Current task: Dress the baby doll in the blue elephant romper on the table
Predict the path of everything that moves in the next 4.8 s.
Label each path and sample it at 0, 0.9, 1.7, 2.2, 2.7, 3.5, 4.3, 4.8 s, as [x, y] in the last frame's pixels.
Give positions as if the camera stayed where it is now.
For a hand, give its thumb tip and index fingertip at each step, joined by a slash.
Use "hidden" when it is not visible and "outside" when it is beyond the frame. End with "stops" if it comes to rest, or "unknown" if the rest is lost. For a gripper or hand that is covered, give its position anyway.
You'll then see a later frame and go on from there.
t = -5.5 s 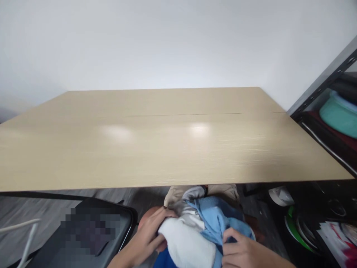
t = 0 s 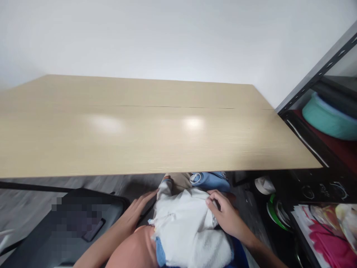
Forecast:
baby doll in white outfit: [187, 223] hidden [176, 120] [184, 119] [186, 118] [183, 107] [183, 107] [184, 110]

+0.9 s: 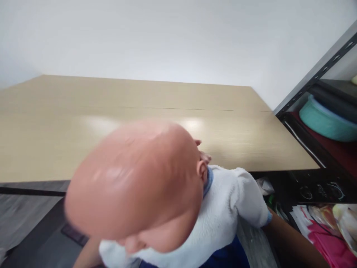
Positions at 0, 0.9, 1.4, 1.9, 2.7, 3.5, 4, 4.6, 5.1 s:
baby doll in white outfit: hidden [181, 132] [186, 126] [186, 122] [184, 112] [184, 112] [185, 115] stops

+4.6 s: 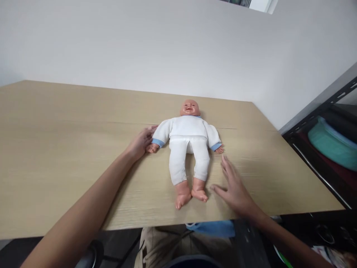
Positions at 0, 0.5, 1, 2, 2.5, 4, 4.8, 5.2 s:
blue elephant romper: [213, 229] [213, 229] [217, 221] [212, 227] [193, 142] [192, 131] [192, 123] [195, 129]
left hand: [152, 128]/[159, 128] [186, 246]/[191, 245] [206, 217]/[205, 209] [196, 192]/[194, 181] [203, 116]/[195, 113] [187, 131]/[183, 129] [177, 146]/[185, 135] [191, 140]/[187, 135]
right hand: [213, 182]/[222, 155] [234, 223]/[236, 213] [232, 219]/[225, 218] [252, 163]/[246, 159] [207, 137]/[201, 126] [213, 160]/[201, 157] [204, 136]/[191, 133] [217, 153]/[190, 140]

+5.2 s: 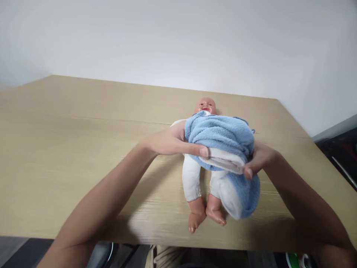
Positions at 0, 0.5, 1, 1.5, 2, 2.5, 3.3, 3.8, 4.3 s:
blue elephant romper: [222, 153] [222, 190] [209, 195] [208, 187] [204, 209] [201, 207] [197, 184] [210, 188] [211, 190]
left hand: [215, 167]/[206, 151] [220, 197]/[213, 171] [202, 190]/[198, 188] [194, 184]/[191, 185] [190, 211]/[190, 204] [189, 206]/[187, 186] [180, 180]/[180, 159] [193, 170]/[193, 154] [221, 179]/[219, 170]
right hand: [251, 188]/[209, 155] [221, 189]/[211, 172] [208, 188]/[207, 179] [210, 181]/[213, 183] [206, 200]/[212, 197] [202, 203]/[200, 183] [207, 194]/[202, 165] [225, 177]/[224, 161] [224, 182]/[219, 175]

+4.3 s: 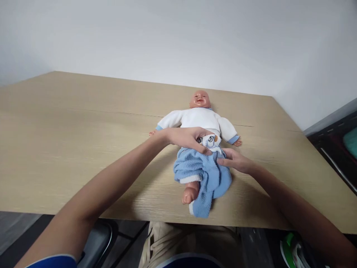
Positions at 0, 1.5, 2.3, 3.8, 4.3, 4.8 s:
blue elephant romper: [204, 171] [204, 161] [207, 164] [219, 178] [216, 183] [213, 186]
left hand: [212, 159]/[210, 153] [187, 173]/[202, 168] [186, 182]/[201, 174] [223, 173]/[228, 171] [211, 181]/[214, 171] [204, 183]/[209, 171]
right hand: [216, 164]/[212, 161] [218, 158]/[209, 159] [219, 154]/[211, 163] [219, 186]/[218, 172] [224, 192]/[226, 184] [221, 193]/[221, 178]

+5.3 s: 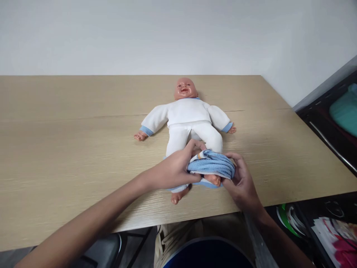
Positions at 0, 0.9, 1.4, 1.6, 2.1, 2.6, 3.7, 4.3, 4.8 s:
blue elephant romper: [209, 167] [197, 166] [194, 158] [194, 160] [191, 154] [191, 143] [190, 145] [190, 143] [190, 146]
left hand: [201, 177]/[205, 155] [189, 170]/[185, 157] [172, 160]/[170, 154] [173, 164]/[173, 160] [164, 129]/[162, 136] [172, 123]/[168, 129] [169, 121]/[170, 127] [167, 126]/[168, 128] [167, 125]/[167, 129]
right hand: [217, 179]/[220, 159] [221, 165]/[221, 161] [212, 139]/[213, 141] [210, 142]/[210, 142] [214, 136]/[216, 138] [208, 125]/[212, 128] [206, 117]/[206, 122] [210, 127]/[204, 127] [212, 129]/[210, 127]

